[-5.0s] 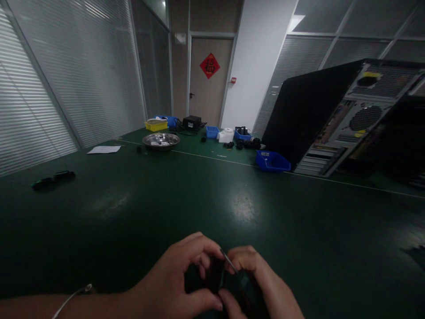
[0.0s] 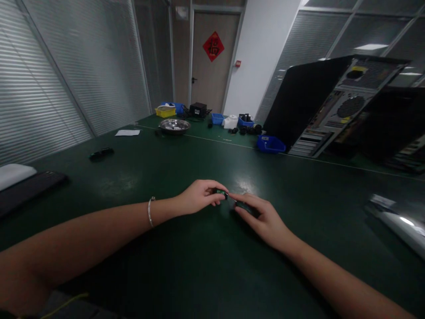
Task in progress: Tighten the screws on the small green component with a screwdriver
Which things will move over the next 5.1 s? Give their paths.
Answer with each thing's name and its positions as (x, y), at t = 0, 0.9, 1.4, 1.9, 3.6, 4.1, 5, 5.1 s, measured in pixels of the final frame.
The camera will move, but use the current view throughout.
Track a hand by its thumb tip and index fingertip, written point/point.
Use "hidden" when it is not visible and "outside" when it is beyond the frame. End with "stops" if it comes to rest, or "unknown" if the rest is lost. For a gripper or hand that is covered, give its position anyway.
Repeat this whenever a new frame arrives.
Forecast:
green-handled screwdriver: (244, 206) (241, 206) (245, 210) (249, 214) hidden hidden (261, 196) (261, 197)
small black plastic housing: (221, 193) (220, 197) (220, 196) (221, 199) (233, 191) stops
small green circuit board: (221, 193) (220, 197) (221, 196) (221, 199) (235, 191) stops
left hand: (225, 198)/(231, 193) (223, 199)/(231, 194) (225, 201)/(232, 196) (230, 208)/(234, 200) (243, 197)/(247, 187) (243, 194)/(243, 186) stops

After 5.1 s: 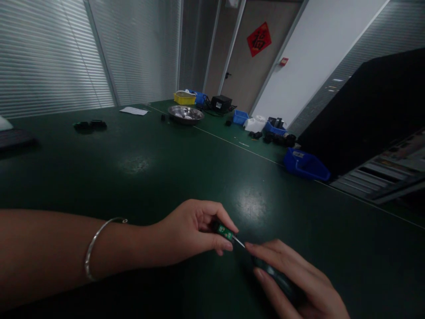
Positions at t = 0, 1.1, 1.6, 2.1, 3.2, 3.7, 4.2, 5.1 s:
green-handled screwdriver: (269, 270) (269, 268) (270, 267) (269, 266) (269, 268) hidden hidden (292, 282)
small black plastic housing: (222, 229) (226, 232) (224, 226) (230, 226) (225, 232) (224, 233) (232, 230) (236, 236)
small green circuit board: (225, 233) (227, 233) (224, 233) (225, 227) (227, 234) (227, 235) (232, 231) (235, 235)
left hand: (233, 253)/(238, 235) (236, 249)/(244, 239) (234, 253)/(235, 225) (231, 240)/(244, 226) (235, 247)/(247, 234) (235, 248)/(243, 234) (244, 251)/(250, 238) (246, 255)/(252, 240)

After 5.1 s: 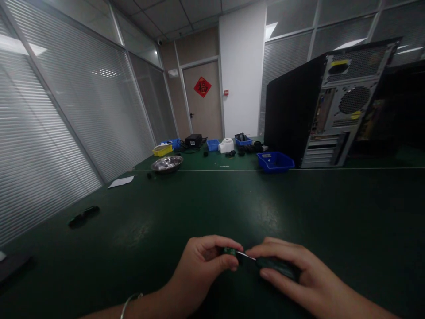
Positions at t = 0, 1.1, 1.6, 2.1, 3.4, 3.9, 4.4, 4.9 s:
green-handled screwdriver: (271, 265) (277, 263) (279, 281) (286, 300) (276, 274) (281, 275) (273, 279) (272, 284)
small black plastic housing: (229, 252) (243, 305) (240, 273) (240, 253) (247, 284) (248, 278) (248, 283) (249, 283)
small green circuit board: (230, 252) (273, 314) (273, 314) hidden (257, 280) (259, 276) (255, 284) (254, 292)
left hand: (239, 262)/(242, 248) outside/(255, 303) (247, 293)/(253, 265) (243, 267)/(245, 240) outside/(261, 284) outside/(255, 269) outside/(255, 274) outside/(255, 274)
right hand: (263, 271)/(246, 254) (271, 269)/(258, 258) (287, 302)/(265, 281) outside/(270, 301) (257, 277)/(260, 270) (261, 276)/(262, 267) (254, 282)/(256, 270) (254, 289)/(252, 276)

